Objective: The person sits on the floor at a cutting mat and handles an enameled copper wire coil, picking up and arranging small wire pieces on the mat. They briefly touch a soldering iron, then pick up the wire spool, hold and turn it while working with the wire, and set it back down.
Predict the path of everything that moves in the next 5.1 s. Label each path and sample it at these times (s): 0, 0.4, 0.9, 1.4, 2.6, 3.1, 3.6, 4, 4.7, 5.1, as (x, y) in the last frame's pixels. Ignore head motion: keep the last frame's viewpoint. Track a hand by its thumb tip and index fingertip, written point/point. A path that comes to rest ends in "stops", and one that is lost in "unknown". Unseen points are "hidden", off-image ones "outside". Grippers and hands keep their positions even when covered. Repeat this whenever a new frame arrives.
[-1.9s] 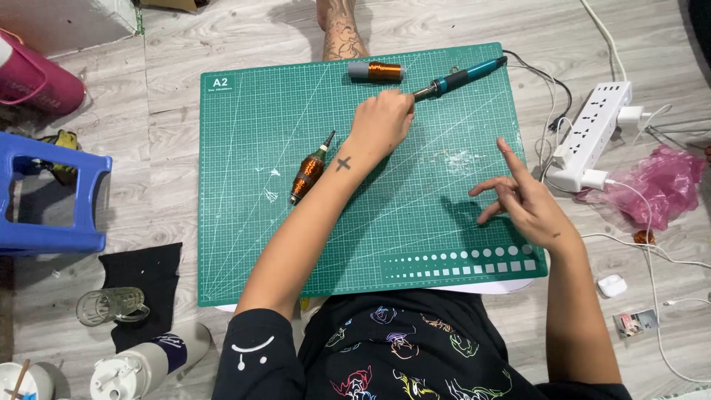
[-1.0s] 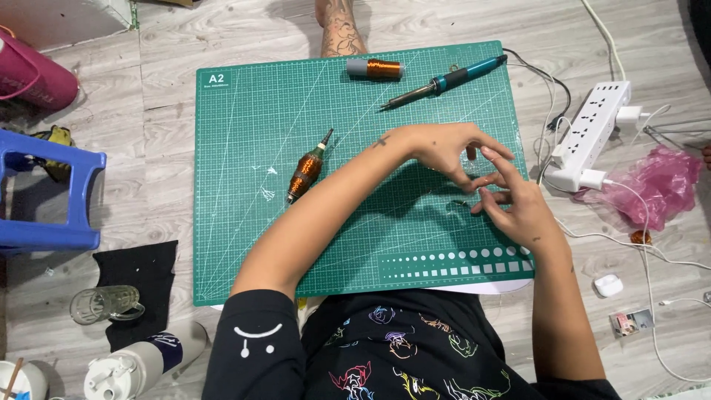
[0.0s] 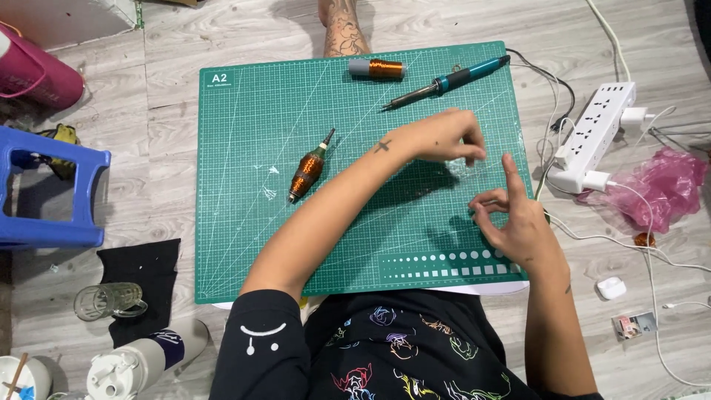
left hand: (483, 155)/(483, 157) (445, 73)/(441, 82) (409, 102)/(433, 91) (394, 73)/(435, 62) (464, 136)/(465, 144) (416, 76)/(416, 81) (394, 98)/(452, 94) (501, 217)/(497, 209) (448, 21)/(433, 29) (548, 151)/(603, 162)
right hand: (481, 208)/(509, 151) (475, 230)/(485, 184) (485, 237)/(497, 192) (482, 235)/(491, 193) (505, 227)/(490, 198) (535, 251)/(520, 234) (531, 246)/(518, 232) (522, 243)/(508, 230) (518, 263)/(503, 250) (512, 248)/(495, 242)

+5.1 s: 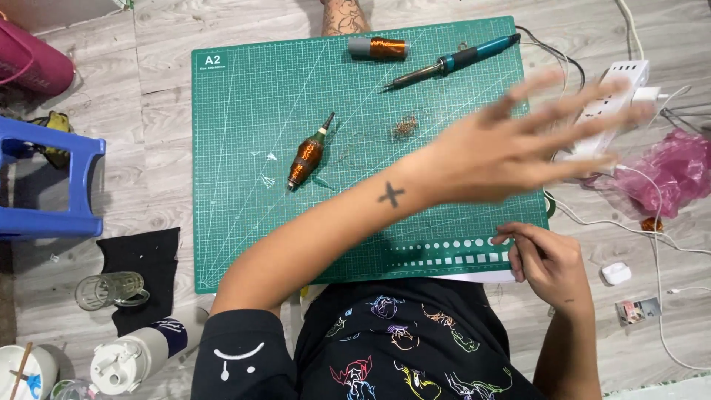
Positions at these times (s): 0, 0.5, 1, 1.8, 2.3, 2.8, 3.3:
left hand: (561, 135)/(621, 148) (526, 201)/(500, 198) (518, 184)/(493, 183) (550, 109)/(536, 114) outside (462, 15)/(465, 19) outside
right hand: (518, 238)/(501, 232) (521, 240)/(507, 236) (523, 242)/(508, 238) (511, 250)/(496, 242) (520, 285)/(502, 285) (531, 296)/(512, 291) (552, 302)/(542, 276)

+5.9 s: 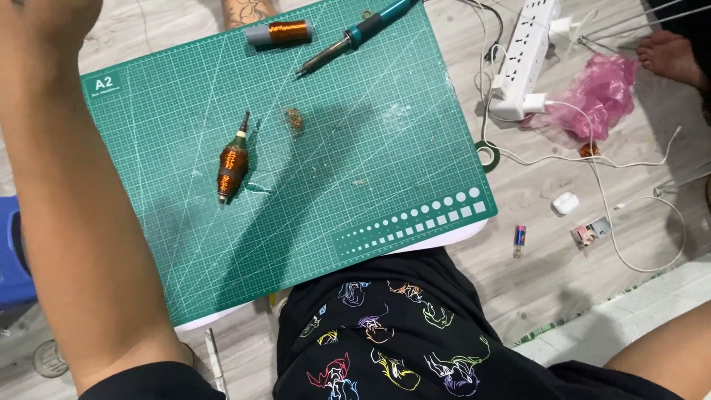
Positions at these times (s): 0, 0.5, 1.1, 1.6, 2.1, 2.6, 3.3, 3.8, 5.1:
tangled thin copper wire: (293, 119) (280, 129) (280, 131) (287, 127) hidden hidden (281, 150) (286, 148) (301, 149)
left hand: (47, 50)/(55, 61) outside/(81, 5) (239, 31)/(231, 30) (243, 73)/(237, 73) (317, 116)/(313, 113) (339, 147)/(331, 142) (259, 136)/(261, 125) (251, 127)/(258, 123) (252, 138)/(234, 113)
right hand: (698, 66)/(682, 70) outside/(706, 156) (664, 221)/(667, 224) (667, 252)/(663, 252) (635, 195)/(652, 183) (387, 162)/(369, 136) (410, 137)/(397, 123) (385, 156)/(368, 137) (467, 127)/(449, 112)

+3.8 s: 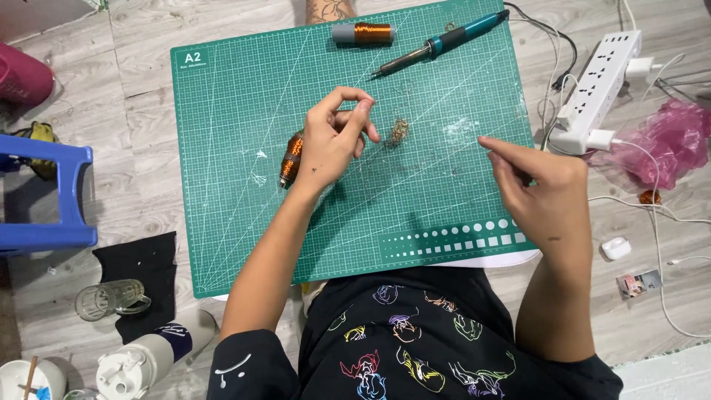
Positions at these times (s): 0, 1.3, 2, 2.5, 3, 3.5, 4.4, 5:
tangled thin copper wire: (398, 131) (397, 137) (399, 139) (396, 138) (391, 167) (396, 165) (417, 147) (418, 155)
left hand: (369, 105)/(375, 103) (366, 116)/(357, 89) (451, 194)/(451, 196) (442, 205)/(444, 200) (364, 218)/(367, 212) (292, 259)/(339, 225) (326, 35)/(331, 27) (303, 76)/(306, 70)
right hand: (496, 159)/(486, 136) (578, 148)/(565, 129) (574, 129)/(559, 114) (528, 154)/(515, 144) (532, 189)/(517, 176) (448, 217)/(445, 184) (518, 208)/(508, 196) (539, 196)/(532, 186)

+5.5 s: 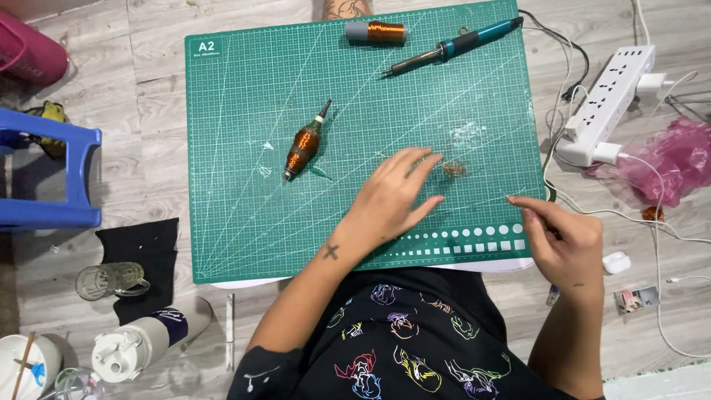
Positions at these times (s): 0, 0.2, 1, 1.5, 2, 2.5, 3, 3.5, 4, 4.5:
tangled thin copper wire: (453, 170) (446, 170) (425, 168) (478, 195) (468, 191) (468, 191) (395, 207) (326, 222) (341, 159) hidden
left hand: (436, 195)/(438, 155) (442, 198)/(460, 152) (406, 164)/(416, 144) (369, 161)/(387, 139) (389, 176)/(391, 164) (404, 189)/(415, 169) (412, 191)/(406, 191) (388, 183)/(390, 182) (372, 157)/(377, 154) (401, 149)/(410, 149)
right hand: (526, 213)/(517, 198) (528, 219)/(517, 203) (691, 271)/(675, 265) (661, 268)/(651, 260) (593, 250)/(575, 199) (437, 289)/(450, 264) (432, 187)/(421, 173) (429, 171)/(424, 166) (437, 165)/(425, 158) (425, 168)/(421, 138)

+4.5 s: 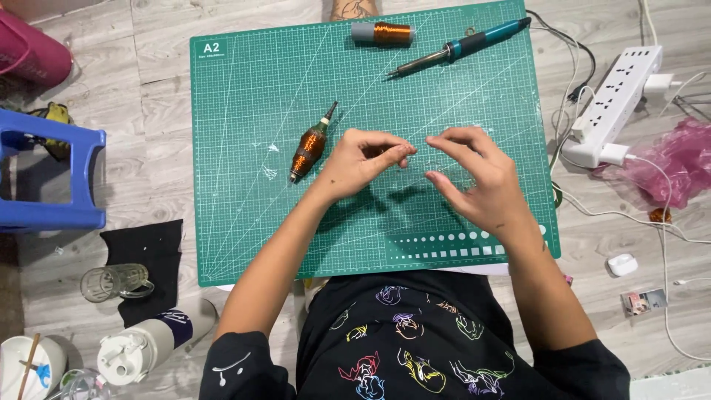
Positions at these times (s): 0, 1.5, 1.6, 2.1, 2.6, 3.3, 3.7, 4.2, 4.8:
tangled thin copper wire: hidden (473, 192) (474, 192) (473, 192) (471, 191) (466, 210) (463, 213) (461, 211) (458, 213)
left hand: (404, 150)/(414, 150) (409, 138)/(407, 141) (409, 137)/(407, 140) (415, 145)/(414, 141) (426, 154)/(426, 120) (417, 141)/(421, 135) (418, 145)/(417, 145) (415, 146)/(420, 129) (470, 149)/(473, 146)
right hand: (429, 170)/(426, 139) (534, 133)/(548, 119) (536, 135)/(544, 128) (522, 146)/(525, 138) (503, 154)/(504, 146) (536, 147)/(528, 151) (550, 139)/(542, 144) (524, 137)/(522, 137) (503, 144)/(507, 136)

